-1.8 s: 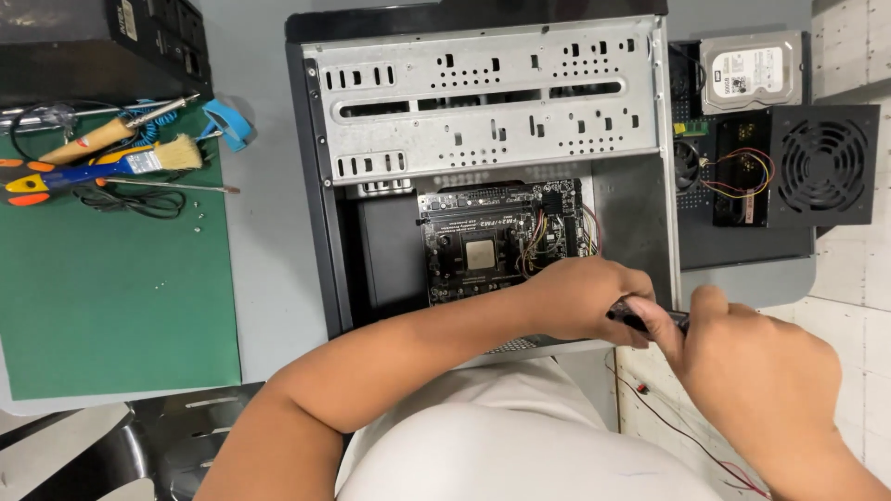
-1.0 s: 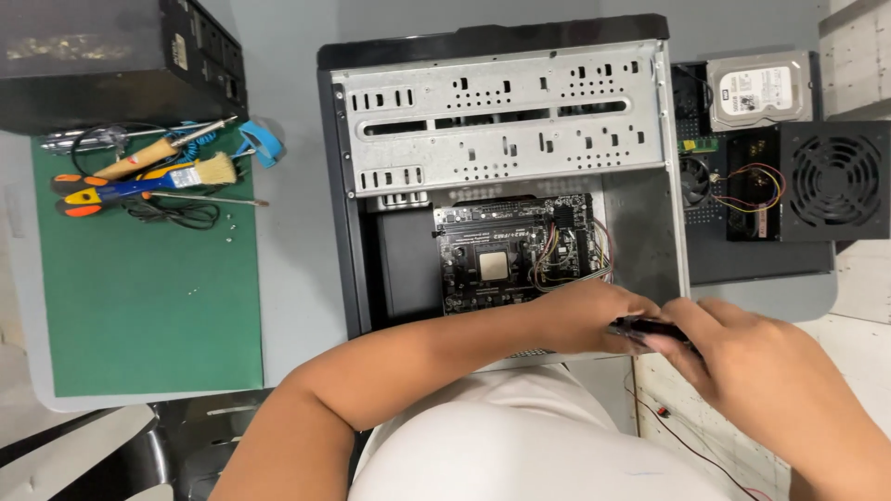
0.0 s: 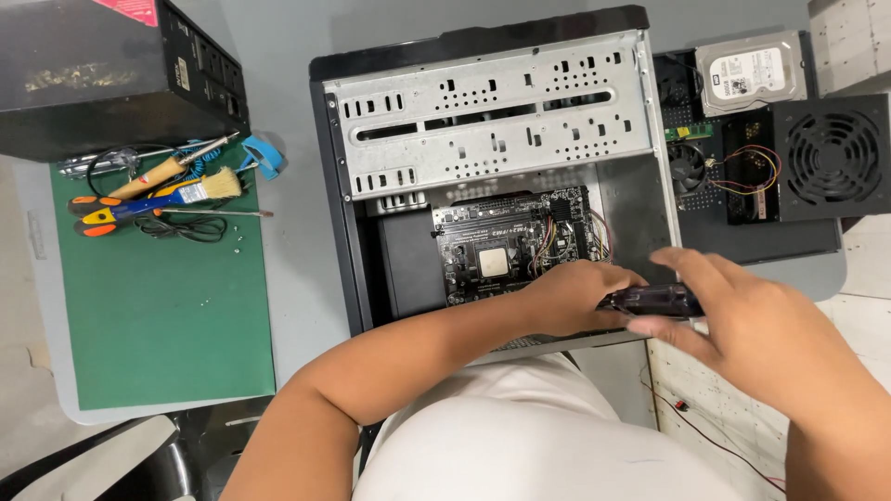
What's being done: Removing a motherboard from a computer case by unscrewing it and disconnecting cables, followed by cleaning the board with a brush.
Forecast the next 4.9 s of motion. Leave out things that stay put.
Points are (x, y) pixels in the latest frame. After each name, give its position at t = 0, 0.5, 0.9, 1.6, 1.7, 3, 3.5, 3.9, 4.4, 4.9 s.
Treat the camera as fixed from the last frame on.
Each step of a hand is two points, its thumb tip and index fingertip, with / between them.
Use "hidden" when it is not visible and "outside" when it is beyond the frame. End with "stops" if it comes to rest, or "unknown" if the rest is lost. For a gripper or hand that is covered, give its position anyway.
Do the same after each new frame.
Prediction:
long screwdriver with dark translucent handle: (643, 301) (648, 314) (629, 325) (639, 328) (637, 332) (658, 321) (673, 304) (739, 281) (635, 192) (594, 116)
left hand: (634, 321)/(644, 291) (626, 331)/(630, 316) (630, 338)/(633, 301) (632, 330)/(624, 315) (642, 333)/(626, 316) (622, 325)/(617, 301) (599, 308)/(609, 273) (572, 292)/(596, 244) (575, 242)/(575, 251) (432, 216)/(454, 215)
right hand: (645, 328)/(669, 259) (656, 336)/(653, 294) (668, 340)/(643, 343) (646, 323)/(684, 299) (688, 322)/(650, 310) (627, 321)/(654, 274) (642, 306)/(673, 253) (693, 267)/(746, 217) (622, 141)/(609, 145) (577, 72)/(573, 100)

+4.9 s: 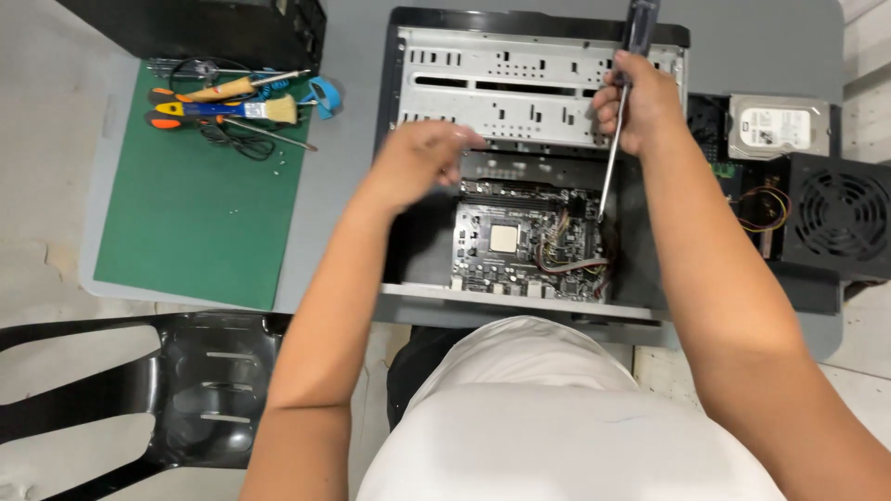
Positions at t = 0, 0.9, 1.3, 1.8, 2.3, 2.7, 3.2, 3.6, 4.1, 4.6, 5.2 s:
long screwdriver with dark translucent handle: (624, 95) (560, 72) (344, 116) (129, 196) (195, 148) stops
black motherboard: (528, 241) (528, 241) (528, 241) (528, 241) (528, 241) (528, 241) (523, 240) (524, 241) (522, 228) (519, 217) (524, 214)
left hand: (462, 137)/(481, 143) (280, 114)/(260, 80) (328, 154)/(298, 121) (141, 192)/(163, 195) (220, 138)/(233, 164) (263, 113)/(278, 103) (471, 201)/(450, 207) (486, 226)/(462, 227) (472, 186)/(459, 197) (449, 165)/(438, 166) (453, 186)/(454, 197)
right hand: (618, 57)/(609, 80) (551, 21)/(549, 26) (342, 116)/(313, 75) (484, 210)/(478, 205) (505, 221)/(500, 217) (576, 196)/(586, 194) (574, 184)/(593, 191) (562, 182)/(595, 194) (577, 174)/(593, 196) (560, 171)/(579, 189) (566, 163)/(577, 186)

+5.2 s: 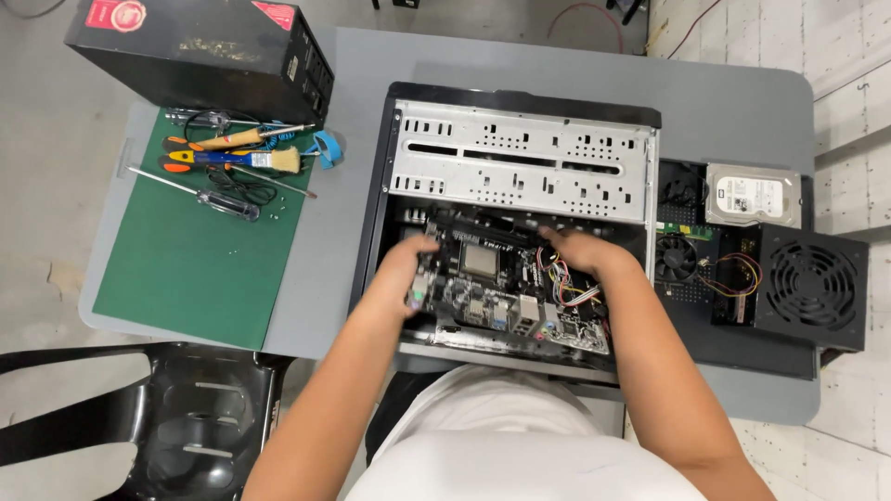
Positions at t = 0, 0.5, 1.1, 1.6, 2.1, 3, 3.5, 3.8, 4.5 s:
black motherboard: (504, 276) (502, 298) (484, 300) (433, 318) (408, 310) (404, 301) (448, 293) (565, 310) (573, 294)
paintbrush with blue and yellow handle: (234, 157) (234, 157) (234, 157) (234, 157) (234, 157) (560, 143) (579, 279) (663, 245) (578, 201)
bundle of multicolored case cables: (571, 287) (562, 282) (575, 281) (568, 250) (638, 339) hidden hidden hidden hidden
left hand: (436, 250)/(438, 258) (447, 292)/(444, 287) (434, 290)/(431, 285) (377, 326)/(376, 311) (339, 329)/(356, 311) (335, 316)/(343, 304) (363, 266)/(397, 272) (478, 269)/(487, 274) (485, 258)/(486, 261)
right hand: (545, 228)/(557, 247) (543, 242)/(544, 246) (603, 303)/(610, 306) (572, 287)/(574, 279) (605, 222)/(613, 214) (509, 157)/(512, 146) (444, 304)/(428, 293) (570, 251)/(562, 246) (500, 245)/(504, 230)

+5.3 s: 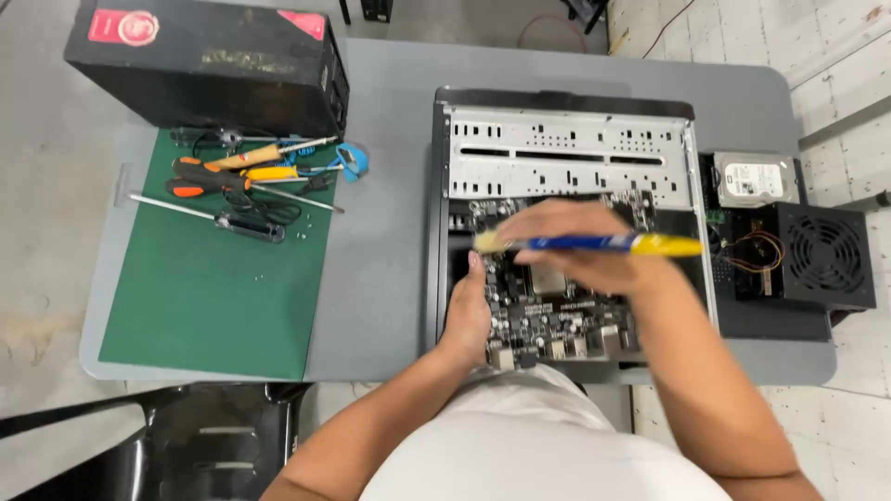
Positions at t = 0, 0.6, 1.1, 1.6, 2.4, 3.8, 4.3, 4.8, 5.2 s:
black motherboard: (560, 289) (570, 278) (570, 280) (578, 261) (608, 217) (567, 258) (597, 268) (592, 246) (584, 240)
paintbrush with blue and yellow handle: (585, 244) (612, 202) (636, 207) (689, 260) (641, 343) (633, 318) (726, 327) (663, 413) (708, 385)
left hand: (472, 253)/(484, 258) (468, 254)/(476, 269) (476, 261)/(478, 265) (474, 261)/(470, 295) (503, 277)/(493, 312) (461, 263)/(469, 307) (475, 267)/(489, 307) (473, 256)/(495, 295) (477, 250)/(463, 288)
right hand: (520, 258)/(496, 240) (592, 222)/(573, 207) (619, 221)/(601, 205) (632, 207)/(631, 202) (587, 267)/(577, 255) (587, 264)/(586, 262) (638, 254)/(650, 255) (582, 367)/(552, 360) (592, 328)/(592, 325)

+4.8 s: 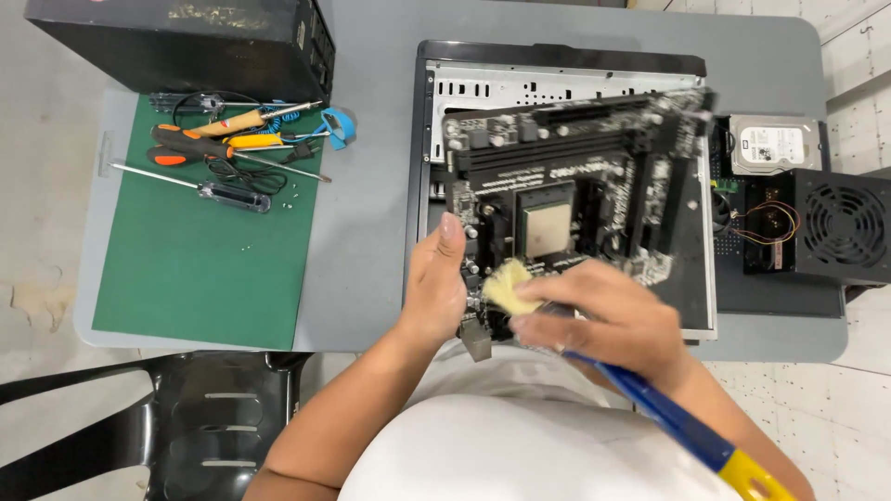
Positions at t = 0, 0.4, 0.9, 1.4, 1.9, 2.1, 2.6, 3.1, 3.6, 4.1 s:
black motherboard: (571, 212) (560, 205) (540, 173) (511, 152) (508, 159) (521, 162) (501, 172) (532, 149) (552, 152) (553, 148)
paintbrush with blue and yellow handle: (633, 390) (679, 361) (665, 361) (641, 384) (636, 369) (643, 375) (648, 325) (692, 383) (690, 388) (757, 377)
left hand: (444, 223)/(468, 265) (443, 216)/(433, 257) (405, 189)/(406, 232) (367, 182)/(389, 186) (362, 170)/(381, 176) (376, 186)/(390, 193) (375, 185)/(393, 201) (379, 178)/(435, 166) (388, 186)/(401, 176) (379, 200)/(397, 173)
right hand: (546, 340)/(516, 333) (559, 300)/(559, 297) (556, 291)/(558, 292) (556, 320)/(553, 312) (564, 279)/(564, 263) (579, 283)/(574, 270) (555, 270)/(564, 275) (645, 315)/(644, 276) (643, 283)/(654, 279) (654, 270)/(665, 277)

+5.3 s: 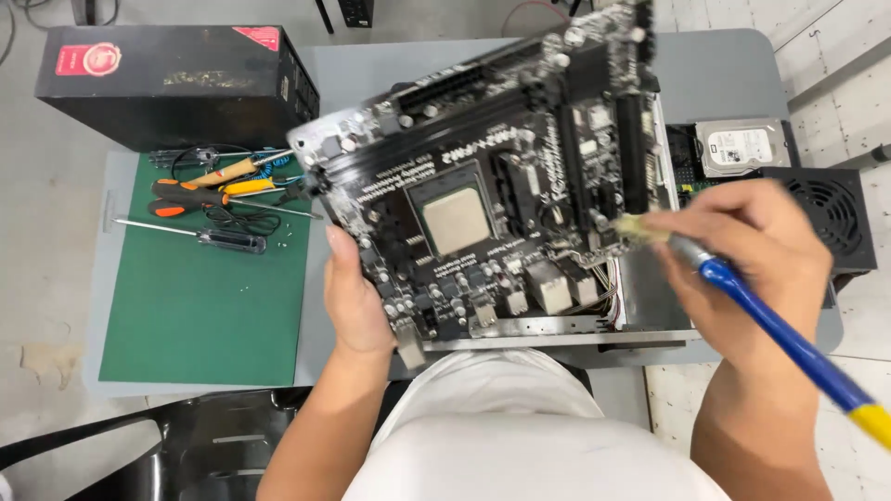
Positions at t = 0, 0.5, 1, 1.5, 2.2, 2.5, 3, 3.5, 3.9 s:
black motherboard: (498, 192) (482, 191) (493, 205) (540, 253) (542, 258) (551, 267) (543, 264) (561, 249) (550, 240)
paintbrush with blue and yellow handle: (752, 306) (708, 309) (741, 277) (809, 243) (774, 281) (739, 305) (583, 341) (573, 333) (607, 329)
left hand: (331, 233)/(377, 195) (334, 223)/(369, 201) (369, 225)/(378, 216) (434, 258)/(430, 267) (441, 258)/(437, 264) (447, 253)/(455, 255) (445, 268)/(455, 264) (462, 254)/(488, 260) (447, 256)/(474, 260)
right hand: (650, 230)/(654, 215) (619, 262)/(612, 249) (662, 214)/(665, 203) (706, 235)/(695, 235) (710, 241)/(711, 217) (677, 272)/(685, 250) (527, 341)/(514, 331) (510, 343)/(503, 340) (534, 343)/(509, 325)

